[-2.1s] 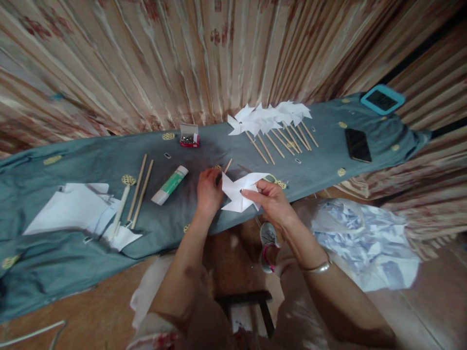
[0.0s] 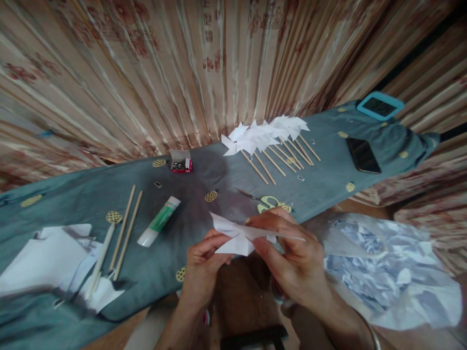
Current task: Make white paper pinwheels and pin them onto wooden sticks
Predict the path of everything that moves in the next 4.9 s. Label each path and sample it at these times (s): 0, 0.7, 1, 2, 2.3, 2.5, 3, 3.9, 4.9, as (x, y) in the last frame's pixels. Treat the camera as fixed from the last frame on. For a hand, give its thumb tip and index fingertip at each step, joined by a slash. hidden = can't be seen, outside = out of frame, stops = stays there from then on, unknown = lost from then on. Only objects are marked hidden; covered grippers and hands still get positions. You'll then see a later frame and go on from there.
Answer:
white paper pinwheel: (242, 235) (244, 218) (237, 226) (220, 244) (221, 246) (223, 246) (224, 244) (225, 242) (228, 239)
wooden stick: (237, 248) (228, 275) (221, 289) (221, 312) (223, 320) (226, 318) (230, 316) (235, 309) (235, 305)
left hand: (235, 253)/(233, 249) (242, 250)/(239, 255) (237, 260)/(233, 254) (228, 288)/(222, 271) (229, 295)/(224, 276) (230, 294)/(227, 276) (235, 293)/(230, 274) (237, 285)/(232, 273) (236, 281)/(232, 269)
right hand: (255, 236)/(246, 233) (245, 219)/(246, 218) (236, 228)/(238, 227) (219, 248)/(222, 244) (220, 248)/(225, 247) (223, 246)/(228, 248) (223, 246)/(233, 243) (225, 245)/(236, 240) (226, 244)/(233, 239)

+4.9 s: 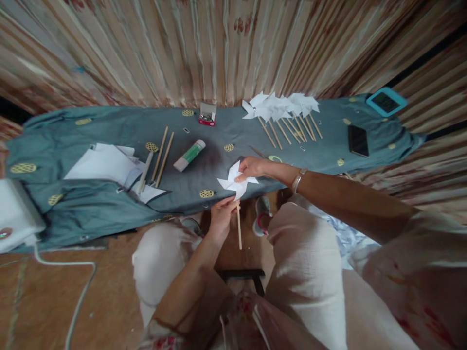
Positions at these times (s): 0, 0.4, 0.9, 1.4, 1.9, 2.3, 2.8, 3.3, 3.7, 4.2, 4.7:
white paper pinwheel: (236, 180) (235, 181) (235, 180) (238, 181) (247, 167) (258, 150) (259, 145) (247, 151) (238, 151) (229, 149) (234, 144)
wooden stick: (239, 216) (240, 216) (238, 215) (239, 217) (242, 203) (248, 183) (250, 181) (240, 184) (232, 184) (227, 183) (230, 177)
left hand: (241, 200)/(238, 196) (241, 200)/(238, 197) (242, 201)/(238, 197) (242, 201)/(240, 198) (248, 189)/(245, 187) (259, 171)/(253, 170) (257, 168)/(253, 166) (246, 171)/(245, 170) (239, 171)/(238, 171) (233, 168)/(229, 167) (238, 165)/(233, 168)
right hand: (234, 183)/(240, 181) (234, 183)/(242, 180) (235, 183)/(243, 180) (236, 184)/(242, 181) (247, 167)/(247, 168) (259, 147)/(257, 152) (260, 143)/(256, 146) (247, 149)/(247, 152) (238, 149)/(239, 153) (227, 146)/(231, 150) (233, 141)/(236, 144)

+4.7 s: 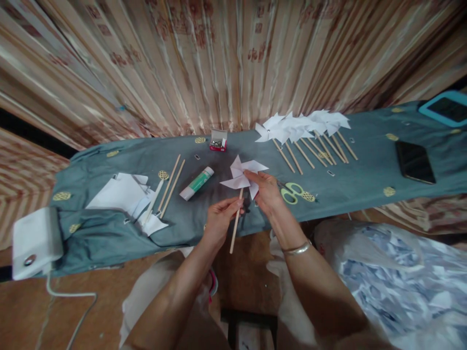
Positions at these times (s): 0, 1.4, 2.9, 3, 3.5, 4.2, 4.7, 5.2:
white paper pinwheel: (244, 174) (247, 171) (246, 168) (244, 168) (243, 167) (238, 163) (243, 165) (243, 165)
wooden stick: (238, 213) (240, 208) (238, 206) (238, 206) (237, 205) stops
left hand: (246, 201)/(242, 200) (248, 202)/(242, 201) (245, 199)/(240, 198) (245, 199)/(240, 198) (244, 198)/(239, 197) stops
right hand: (242, 172)/(247, 174) (264, 164)/(266, 165) (252, 171)/(253, 168) (259, 165)/(258, 168) (257, 167)/(259, 170) (250, 177)/(252, 178) (258, 166)/(256, 171) (255, 169)/(254, 173)

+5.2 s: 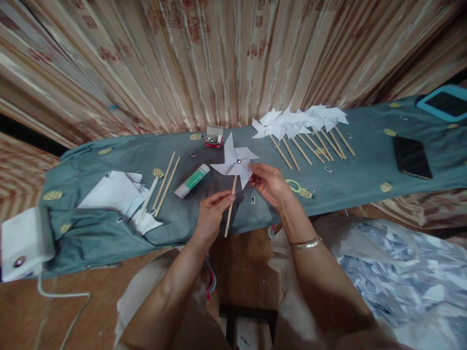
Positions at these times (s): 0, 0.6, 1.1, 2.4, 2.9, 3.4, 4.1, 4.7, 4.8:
white paper pinwheel: (238, 161) (237, 160) (240, 163) (250, 169) (247, 166) (243, 165) (237, 162) (230, 157) (232, 158)
left hand: (239, 196)/(233, 192) (238, 195)/(233, 191) (239, 197)/(235, 194) (246, 202)/(241, 199) (243, 200)/(239, 197) (241, 199)/(237, 196) (238, 196)/(234, 193) (232, 193)/(229, 190) (234, 193)/(230, 191)
right hand: (250, 166)/(250, 170) (245, 169)/(245, 175) (267, 158)/(267, 166) (260, 161)/(261, 161) (257, 163)/(258, 163) (253, 165)/(255, 165) (246, 166)/(249, 168) (253, 162)/(255, 174) (261, 159)/(263, 172)

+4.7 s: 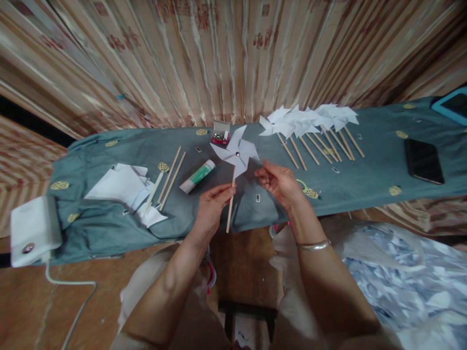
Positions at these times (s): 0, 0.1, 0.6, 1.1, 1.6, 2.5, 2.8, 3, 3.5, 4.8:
white paper pinwheel: (237, 154) (239, 155) (257, 166) (257, 167) (252, 161) (247, 158) (248, 158) (250, 157) (253, 158) (253, 160)
wooden stick: (232, 193) (233, 195) (241, 206) (241, 205) (240, 201) (238, 199) (240, 198) (241, 199) stops
left hand: (238, 189)/(235, 187) (240, 190)/(236, 188) (250, 201)/(246, 198) (251, 200)/(246, 198) (248, 197)/(243, 194) (245, 193)/(241, 190) (247, 192)/(241, 190) (251, 193)/(244, 190) (253, 193)/(245, 189) (252, 196)/(246, 193)
right hand: (261, 160)/(262, 172) (268, 156)/(270, 170) (274, 151)/(272, 158) (268, 156)/(271, 162) (265, 158)/(265, 162) (256, 161)/(256, 161) (257, 163)/(255, 161) (258, 164)/(255, 162) (256, 168)/(254, 169) (250, 171)/(252, 170)

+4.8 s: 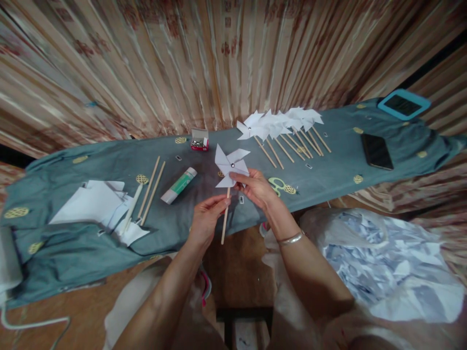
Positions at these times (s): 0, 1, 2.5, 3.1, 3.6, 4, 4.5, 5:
white paper pinwheel: (232, 165) (235, 168) (229, 165) (225, 164) (223, 162) (233, 167) stops
right hand: (229, 176)/(232, 175) (245, 161)/(245, 166) (241, 166)/(241, 169) (235, 170)/(236, 177) (236, 173)/(234, 183) (259, 153)/(258, 159) (249, 162)/(250, 168) (247, 164)/(248, 168)

